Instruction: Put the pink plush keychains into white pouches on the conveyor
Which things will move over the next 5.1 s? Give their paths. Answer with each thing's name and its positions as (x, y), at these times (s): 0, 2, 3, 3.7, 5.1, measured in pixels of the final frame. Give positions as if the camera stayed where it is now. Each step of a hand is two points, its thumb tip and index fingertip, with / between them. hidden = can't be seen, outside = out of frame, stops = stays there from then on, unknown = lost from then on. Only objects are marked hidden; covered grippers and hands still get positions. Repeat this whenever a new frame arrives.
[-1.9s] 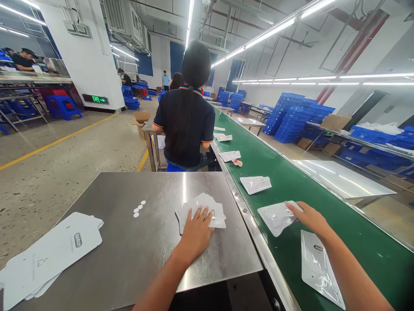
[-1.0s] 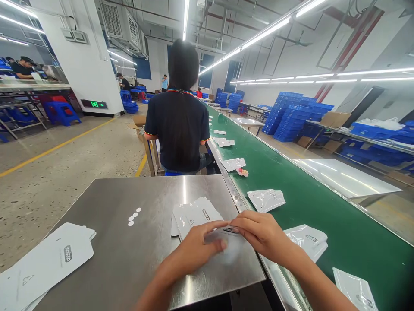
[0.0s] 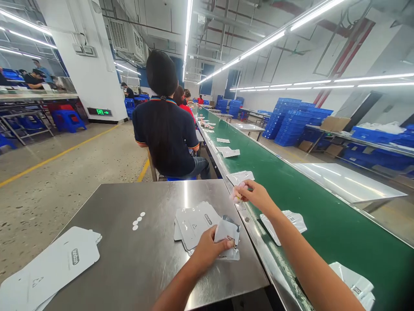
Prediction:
white pouch: (53, 268) (53, 268) (53, 268) (49, 266) (111, 304)

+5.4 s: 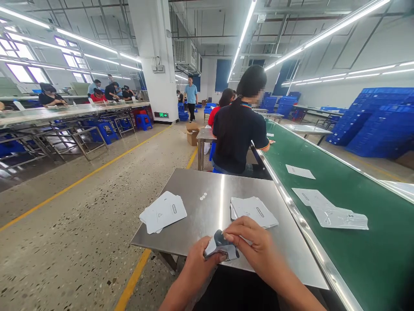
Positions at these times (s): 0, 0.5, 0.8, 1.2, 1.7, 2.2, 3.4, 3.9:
white pouch: (221, 247) (220, 248) (243, 219) (248, 216) (254, 215) stops
white pouch: (164, 212) (164, 212) (164, 210) (162, 209) (190, 264) (165, 251) (183, 246) (190, 245)
left hand: (223, 254)/(219, 253) (228, 260)/(227, 252) (185, 221)/(177, 204) (175, 218)/(177, 206) (186, 258)/(192, 253) (155, 249)/(159, 237) (179, 239)/(175, 233) (185, 234)/(178, 233)
right hand: (231, 234)/(223, 237) (225, 253)/(224, 253) (254, 202)/(255, 209) (256, 199)/(258, 194) (189, 245)/(189, 241) (201, 252)/(199, 228) (213, 195)/(211, 197) (210, 192)/(207, 195)

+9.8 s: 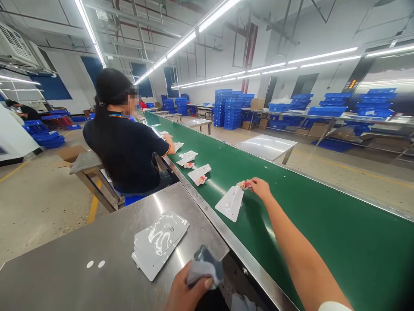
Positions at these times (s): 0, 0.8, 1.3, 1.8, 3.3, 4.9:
white pouch: (205, 268) (268, 300) outside outside hidden hidden
white pouch: (162, 242) (162, 242) (163, 236) (171, 248) (227, 281) (327, 270)
pink plush keychain: (201, 180) (201, 180) (201, 180) (201, 180) (242, 221) hidden
white pouch: (186, 160) (186, 160) (186, 160) (186, 160) (186, 160) (227, 197)
left hand: (210, 277)/(208, 278) (275, 293)/(265, 270) (179, 240)/(168, 223) (163, 259)/(181, 233) (231, 273)/(234, 271) (223, 190)/(221, 181)
right hand: (248, 179)/(248, 183) (272, 292)/(265, 279) unknown

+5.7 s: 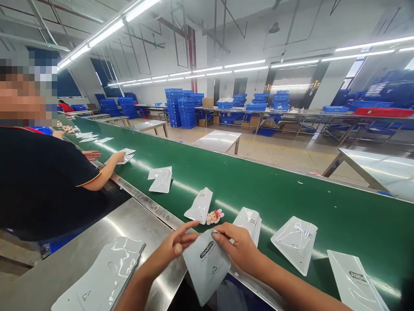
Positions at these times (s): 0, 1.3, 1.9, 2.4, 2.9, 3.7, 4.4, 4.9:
pink plush keychain: (215, 216) (228, 252) hidden hidden hidden hidden hidden hidden
white pouch: (207, 263) (228, 273) (192, 230) (197, 214) (197, 214) hidden hidden hidden
white pouch: (160, 173) (160, 173) (160, 173) (175, 184) (158, 188) (82, 298) stops
left hand: (191, 249)/(206, 228) (239, 287)/(233, 269) (183, 255)/(175, 232) (168, 267)/(166, 252) (158, 269)/(158, 253) outside unknown
right hand: (217, 237)/(210, 237) (233, 268)/(233, 273) (205, 213)/(212, 219) (181, 187)/(186, 184) (168, 188)/(171, 188) (112, 252)/(115, 241) unknown

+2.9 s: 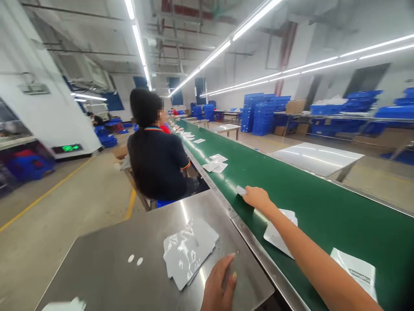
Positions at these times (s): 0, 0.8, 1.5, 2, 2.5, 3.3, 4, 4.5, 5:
white pouch: (242, 191) (183, 252) (183, 252) (183, 252) (183, 252) hidden hidden hidden hidden
white pouch: hidden outside outside outside outside (193, 246) (188, 248) stops
left hand: (231, 272)/(232, 256) outside outside outside outside outside outside outside outside
right hand: (247, 194)/(248, 195) (200, 229)/(200, 220) outside outside outside (185, 236)/(193, 222) outside (109, 288)/(123, 258) outside

